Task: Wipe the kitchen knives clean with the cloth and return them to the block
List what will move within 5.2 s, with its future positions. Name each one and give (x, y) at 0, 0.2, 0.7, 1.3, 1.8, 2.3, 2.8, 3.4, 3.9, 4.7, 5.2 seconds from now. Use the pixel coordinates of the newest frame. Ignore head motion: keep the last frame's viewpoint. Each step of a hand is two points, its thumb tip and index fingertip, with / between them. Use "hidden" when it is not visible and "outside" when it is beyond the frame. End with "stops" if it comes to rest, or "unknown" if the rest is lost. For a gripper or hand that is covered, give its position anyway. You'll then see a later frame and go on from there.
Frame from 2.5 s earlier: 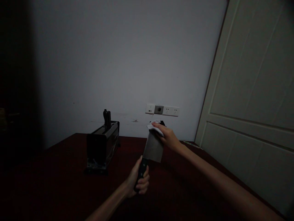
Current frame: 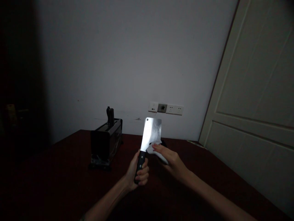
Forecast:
black-handled cleaver with hole in blade: (147, 144) (149, 147) (148, 147) (152, 138) (155, 135) (155, 135) (150, 142) (151, 139) (146, 144) stops
black and white cloth: (157, 151) (162, 131) (159, 148) (152, 151) (149, 148) (150, 148) (160, 147) (169, 143) (171, 143) (156, 149) (156, 148)
left hand: (141, 151)/(142, 167) (142, 152)/(144, 170) (143, 153)/(144, 171) (143, 153)/(145, 170) (143, 152)/(144, 170) (142, 151)/(144, 169) (141, 149)/(145, 167) (143, 150)/(148, 160) (151, 159)/(147, 161) (153, 162)/(150, 166) (153, 160)/(150, 165)
right hand: (159, 159)/(153, 148) (163, 137)/(158, 128) (162, 159)/(155, 149) (155, 162)/(147, 155) (150, 160)/(143, 153) (152, 160)/(144, 153) (161, 156)/(155, 148) (168, 142)/(165, 140) (171, 141)/(168, 139) (159, 160)/(151, 156) (158, 158)/(150, 156)

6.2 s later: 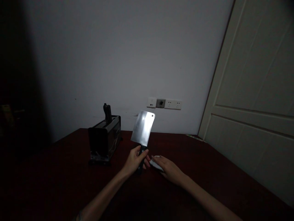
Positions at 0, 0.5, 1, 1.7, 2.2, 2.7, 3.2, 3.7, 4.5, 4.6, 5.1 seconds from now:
black-handled cleaver with hole in blade: (142, 136) (140, 137) (138, 135) (143, 133) (148, 124) (144, 116) (120, 106) (89, 88) (94, 97) (94, 98) (95, 100)
left hand: (150, 150)/(148, 154) (145, 144)/(146, 150) (146, 139)/(147, 145) (149, 134)/(153, 142) (143, 119)/(155, 134) (145, 119)/(151, 114) (123, 90)/(126, 92) (93, 62)/(96, 68) (98, 78)/(99, 82) (98, 79)/(100, 83) (100, 82)/(101, 85)
right hand: (160, 171)/(152, 157) (162, 163)/(159, 151) (152, 174)/(148, 157) (150, 157)/(148, 146) (154, 130)/(151, 122) (146, 112)/(145, 108) (143, 95)/(141, 89) (149, 135)/(146, 135) (159, 143)/(156, 145) stops

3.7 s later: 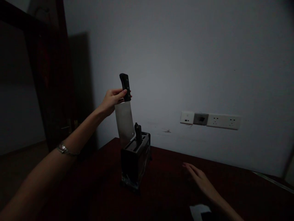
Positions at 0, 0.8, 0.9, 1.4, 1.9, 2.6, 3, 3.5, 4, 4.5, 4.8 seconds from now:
black-handled cleaver with hole in blade: (124, 114) (127, 119) (128, 120) (129, 121) (129, 122) (129, 123) (129, 123) (129, 124) (129, 125) (131, 127) (131, 129)
left hand: (129, 90)/(130, 93) (131, 101)/(133, 103) (132, 102)/(133, 104) (133, 104)/(134, 106) (133, 105)/(134, 107) (134, 106)/(135, 107) (134, 107)/(135, 108) (134, 107)/(135, 108) (133, 109)/(134, 110) (134, 116)/(135, 117) (134, 121)/(135, 122)
right hand: (187, 166)/(183, 164) (203, 180)/(198, 180) stops

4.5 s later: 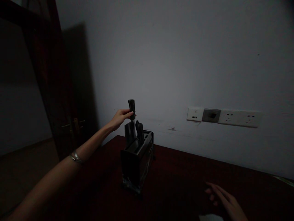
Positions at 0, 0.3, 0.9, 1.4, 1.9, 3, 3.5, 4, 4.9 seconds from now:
black-handled cleaver with hole in blade: (131, 125) (131, 127) (132, 128) (132, 131) stops
black-handled broad kitchen knife: (141, 134) (141, 134) (141, 134) (141, 134) (141, 134) (141, 134) (141, 134) (140, 133) (137, 128)
left hand: (133, 113)/(136, 114) (134, 119)/(136, 120) (134, 130)/(136, 129) (134, 137)/(136, 137) (134, 138)/(135, 136) unknown
right hand: (213, 186)/(207, 185) (213, 187)/(207, 186) (213, 187)/(206, 186) (213, 187)/(206, 186) (212, 187)/(206, 186) (185, 172)/(182, 165) (143, 137)/(146, 129) (138, 138)/(140, 134) (136, 122)/(138, 119)

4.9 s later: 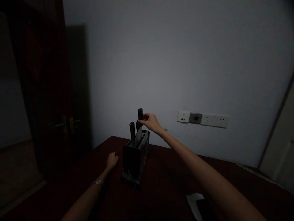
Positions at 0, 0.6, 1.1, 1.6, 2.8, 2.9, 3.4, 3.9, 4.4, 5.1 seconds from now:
black-handled broad kitchen knife: (140, 126) (141, 116) (163, 117) (184, 150) (188, 174) (189, 173) (187, 168) (178, 167) (177, 176) (183, 183)
black and white cloth: (200, 207) (200, 207) (200, 207) (200, 207) (200, 207) (200, 207) (200, 207) (200, 207) (200, 210) (217, 162)
left hand: (119, 154)/(118, 154) (117, 155)/(118, 155) (115, 150)/(114, 150) unknown
right hand: (138, 121)/(140, 119) (140, 101)/(142, 99) (164, 99)/(165, 97) (185, 139)/(184, 132) (190, 196)/(180, 190) (189, 197)/(179, 192) (195, 199)/(183, 191) (214, 193)/(211, 189) (210, 218)/(209, 204) (222, 160)/(218, 161)

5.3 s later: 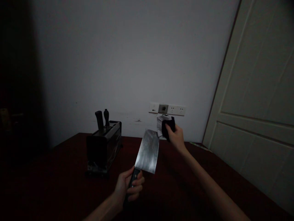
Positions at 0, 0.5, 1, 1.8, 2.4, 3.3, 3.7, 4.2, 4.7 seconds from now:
black and white cloth: (166, 127) (152, 136) (154, 135) (146, 148) (146, 149) (153, 162) (160, 150) (159, 154) (148, 159)
left hand: (136, 167)/(138, 178) (136, 168)/(139, 179) (137, 169)/(139, 181) (138, 169)/(140, 183) stops
right hand: (165, 127)/(164, 126) (148, 147)/(143, 138) (151, 143)/(147, 135) (147, 152)/(141, 142) (149, 150)/(143, 140) (151, 155)/(146, 144) (157, 145)/(153, 136) (157, 147)/(152, 138) (149, 157)/(143, 147)

